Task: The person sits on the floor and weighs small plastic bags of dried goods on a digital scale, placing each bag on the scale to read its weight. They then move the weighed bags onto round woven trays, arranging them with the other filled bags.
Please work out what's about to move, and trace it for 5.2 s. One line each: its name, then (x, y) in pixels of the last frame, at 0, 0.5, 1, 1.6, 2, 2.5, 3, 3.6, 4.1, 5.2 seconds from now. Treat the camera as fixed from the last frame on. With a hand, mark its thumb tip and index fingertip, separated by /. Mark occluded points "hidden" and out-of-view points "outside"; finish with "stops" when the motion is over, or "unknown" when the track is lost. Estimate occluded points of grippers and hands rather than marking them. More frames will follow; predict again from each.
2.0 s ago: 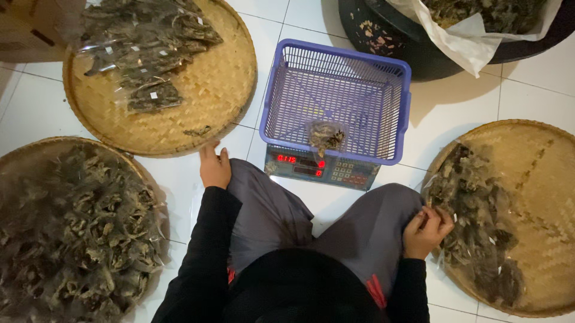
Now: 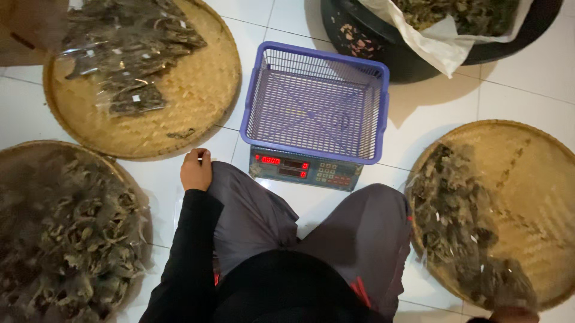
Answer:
small clear bag of dried goods: (137, 100) (137, 100) (137, 100) (142, 103) (148, 116) (315, 99) (311, 139) stops
left hand: (207, 149)/(205, 149) (191, 138)/(188, 136) (112, 108)/(79, 101) (121, 98)/(122, 105) (138, 94)/(133, 90) (308, 105)/(311, 99) (292, 164)/(303, 155) (211, 135)/(203, 126) (210, 141)/(204, 135) (209, 141)/(206, 138)

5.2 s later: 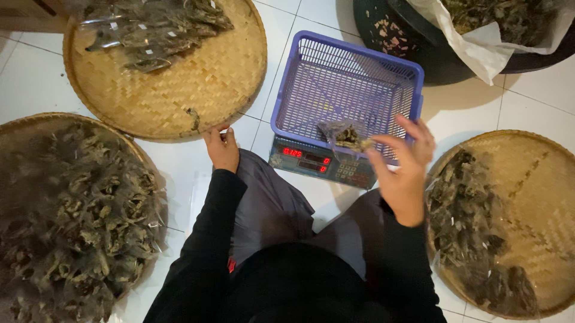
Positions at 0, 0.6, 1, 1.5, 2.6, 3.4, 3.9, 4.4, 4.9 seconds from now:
small dried leaf piece: (364, 144) (437, 197) (472, 100) hidden hidden hidden hidden hidden hidden
left hand: (230, 129)/(227, 126) (219, 128)/(215, 125) (218, 126)/(214, 123) (221, 129)/(218, 126) stops
right hand: (369, 152)/(376, 142) (451, 199)/(458, 195) (472, 104)/(472, 99) (399, 137)/(406, 129) (357, 138)/(351, 124) (355, 138)/(349, 130) (355, 135)/(352, 125) (358, 146)/(359, 133) (355, 152)/(353, 145)

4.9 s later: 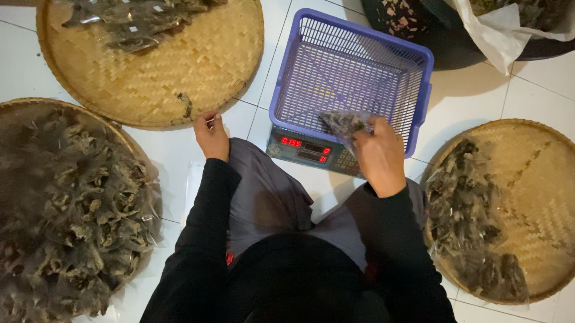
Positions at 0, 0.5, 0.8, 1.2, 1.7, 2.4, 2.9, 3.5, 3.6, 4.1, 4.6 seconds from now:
small dried leaf piece: hidden hidden hidden hidden (363, 145) (321, 218) (323, 229) (310, 210) (305, 206) hidden hidden
left hand: (217, 115)/(215, 113) (218, 116)/(215, 114) (218, 115)/(216, 112) (219, 115)/(216, 112) (218, 115)/(216, 112) (311, 226)/(309, 204) (317, 236)/(316, 223) (306, 218)/(306, 206) (302, 212)/(300, 201) (227, 163)/(222, 155) (233, 153)/(228, 145)
right hand: (358, 142)/(357, 134) (349, 143)/(354, 136) (347, 145)/(352, 135) (354, 147)/(356, 139) (368, 152)/(373, 146) (333, 228)/(335, 220) (327, 239)/(327, 226) (320, 217)/(317, 207) (312, 214)/(308, 203) (521, 77)/(557, 48) (364, 135)/(377, 125)

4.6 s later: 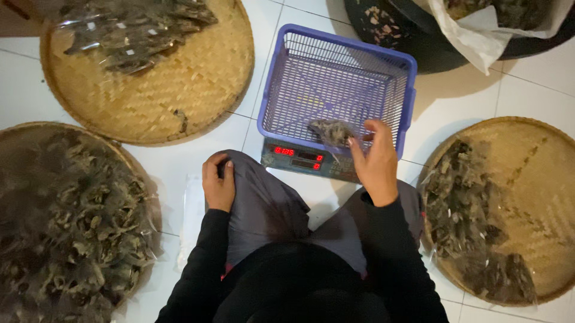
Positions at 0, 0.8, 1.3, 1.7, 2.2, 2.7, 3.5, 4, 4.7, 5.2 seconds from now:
small clear bag of dried goods: (333, 134) outside (504, 256) (505, 267) (509, 278) stops
small clear bag of dried goods: hidden hidden hidden hidden hidden hidden hidden hidden (199, 54) (213, 49)
round woven bamboo tray: (147, 57) (147, 57) (147, 57) (147, 57) (147, 57) (145, 49) (139, 48) (145, 49) (154, 59) (154, 59)
left hand: (229, 163)/(224, 156) (227, 165)/(224, 160) (226, 164)/(224, 159) (228, 162)/(225, 158) (242, 122)/(234, 110) (225, 111)/(232, 95) (228, 101)/(229, 84) (208, 128)/(214, 115) (195, 64)/(184, 41) (211, 44)/(209, 42)
right hand: (353, 140)/(365, 130) outside (533, 263)/(539, 265) (537, 263)/(542, 267) (508, 234)/(514, 231) (416, 202)/(422, 198) (411, 200)/(414, 197) stops

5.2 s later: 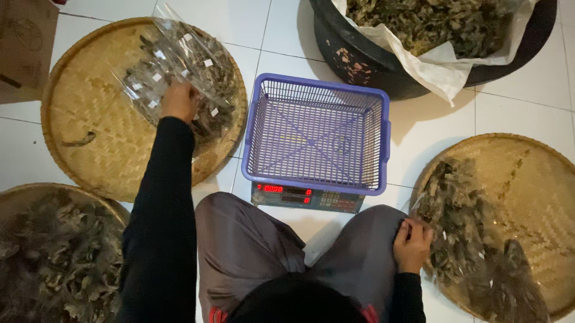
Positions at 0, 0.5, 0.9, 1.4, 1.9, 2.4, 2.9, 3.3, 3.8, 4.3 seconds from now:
small clear bag of dried goods: (199, 95) (270, 95) (322, 146) (306, 170) stops
left hand: (197, 91)/(196, 90) (251, 90)/(252, 84) (310, 159)/(320, 153) (300, 199)/(313, 190) (192, 160)/(187, 155) (186, 174)/(176, 169) (175, 166)/(173, 164) (185, 192)/(176, 184) (230, 199)/(223, 192) (224, 195)/(219, 195)
right hand: (405, 224)/(407, 221) (405, 222)/(406, 220) (405, 222)/(407, 219) (405, 220)/(409, 218) (409, 221)/(411, 219) (408, 221)/(413, 217) (410, 221)/(414, 218) (409, 222)/(413, 220) (468, 117)/(471, 120) (443, 38)/(442, 32)

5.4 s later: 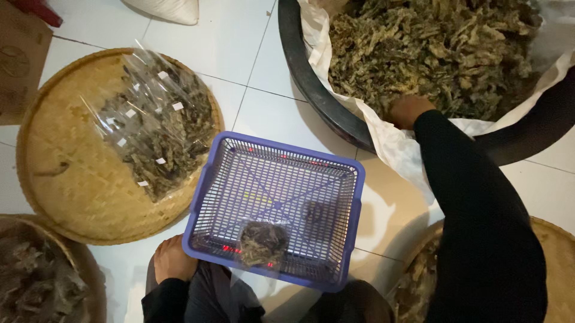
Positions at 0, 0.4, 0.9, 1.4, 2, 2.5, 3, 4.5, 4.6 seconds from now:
small clear bag of dried goods: (263, 244) (263, 244) (263, 244) (263, 244) (263, 244) (263, 244) (263, 244) (370, 263) (447, 276)
small bunch of dried leaf pieces: hidden hidden (441, 109) (276, 307) (250, 280) (255, 282) (257, 286) (193, 251) (191, 252)
left hand: (193, 243)/(188, 242) (193, 241)/(187, 240) (195, 238)/(190, 237) (252, 314)/(255, 288) (240, 259)/(248, 265) (250, 263)/(259, 267) (253, 266)/(261, 267) (170, 240)/(186, 239) (167, 241)/(184, 240)
right hand: (397, 126)/(398, 117) (392, 127)/(392, 122) (449, 91)/(447, 98) (291, 320)/(290, 305) (267, 319)/(268, 307) (285, 273)/(286, 264) (291, 290)/(290, 286) (441, 300)/(443, 293) outside/(527, 321)

